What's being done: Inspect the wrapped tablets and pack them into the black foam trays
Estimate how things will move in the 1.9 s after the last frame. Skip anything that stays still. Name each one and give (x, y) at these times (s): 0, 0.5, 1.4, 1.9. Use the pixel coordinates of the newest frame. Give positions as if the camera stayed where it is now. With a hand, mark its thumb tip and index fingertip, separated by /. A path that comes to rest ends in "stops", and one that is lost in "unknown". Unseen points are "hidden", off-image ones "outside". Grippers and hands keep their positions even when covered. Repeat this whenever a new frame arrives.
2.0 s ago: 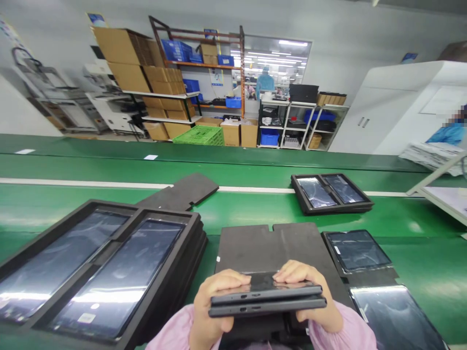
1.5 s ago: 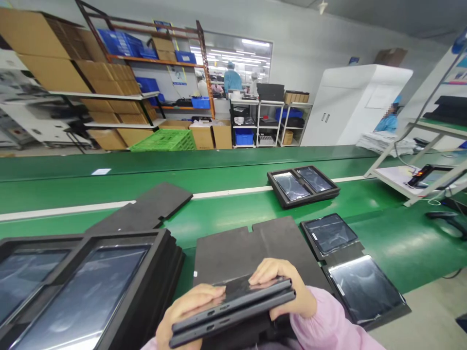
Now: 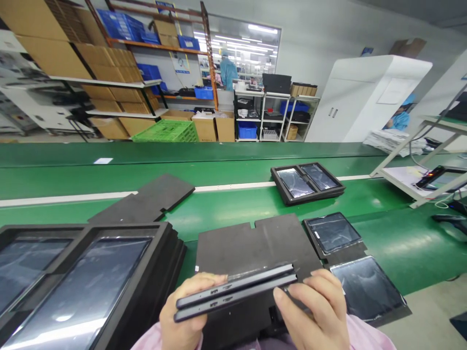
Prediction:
wrapped dark tablet: (236, 297) (237, 304) (235, 311) (235, 304)
wrapped dark tablet: (235, 283) (235, 289) (235, 296) (234, 290)
left hand: (204, 313)/(212, 285) (202, 332)/(210, 291) (203, 340)/(212, 294) unknown
right hand: (286, 292)/(276, 297) (293, 300)/(281, 301) (299, 304)/(280, 305) (288, 284)/(295, 274)

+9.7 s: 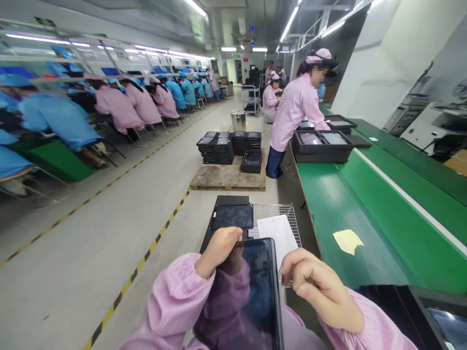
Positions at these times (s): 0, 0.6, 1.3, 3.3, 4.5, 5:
wrapped dark tablet: (243, 297) (244, 290) (257, 261) (277, 259) (245, 271) (243, 271)
left hand: (242, 226)/(237, 245) (240, 223)/(235, 241) (223, 209)/(228, 223) unknown
right hand: (300, 285)/(296, 296) (297, 280)/(292, 291) (295, 277)/(294, 289) (308, 279)/(343, 247) (275, 293)/(272, 299) (271, 296)/(271, 299)

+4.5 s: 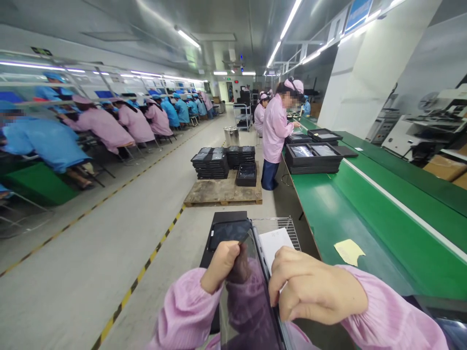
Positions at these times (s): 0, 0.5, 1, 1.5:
right hand: (292, 319)/(287, 326) (287, 323)/(285, 326) (278, 316)/(277, 319) (279, 323)/(278, 325)

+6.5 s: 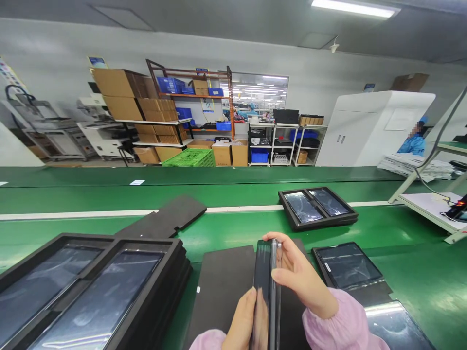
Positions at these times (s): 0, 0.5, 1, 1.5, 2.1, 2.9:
wrapped dark tablet: (266, 294) (263, 305) (256, 274) (252, 265) (264, 272) (265, 287)
right hand: (270, 273)/(267, 239) (266, 266)/(266, 227) (262, 258)/(258, 238) (286, 255)/(282, 253) (290, 274)/(289, 257) (283, 259)/(279, 250)

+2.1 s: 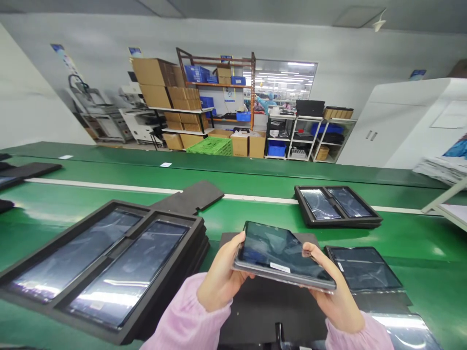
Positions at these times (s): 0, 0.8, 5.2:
wrapped dark tablet: (281, 257) (280, 270) (274, 212)
black foam divider sheet: (270, 297) (270, 297) (251, 212)
left hand: (248, 233)/(252, 242) (270, 258)/(268, 230) unknown
right hand: (307, 263)/(307, 248) (299, 249)/(295, 240) (281, 208)/(283, 209)

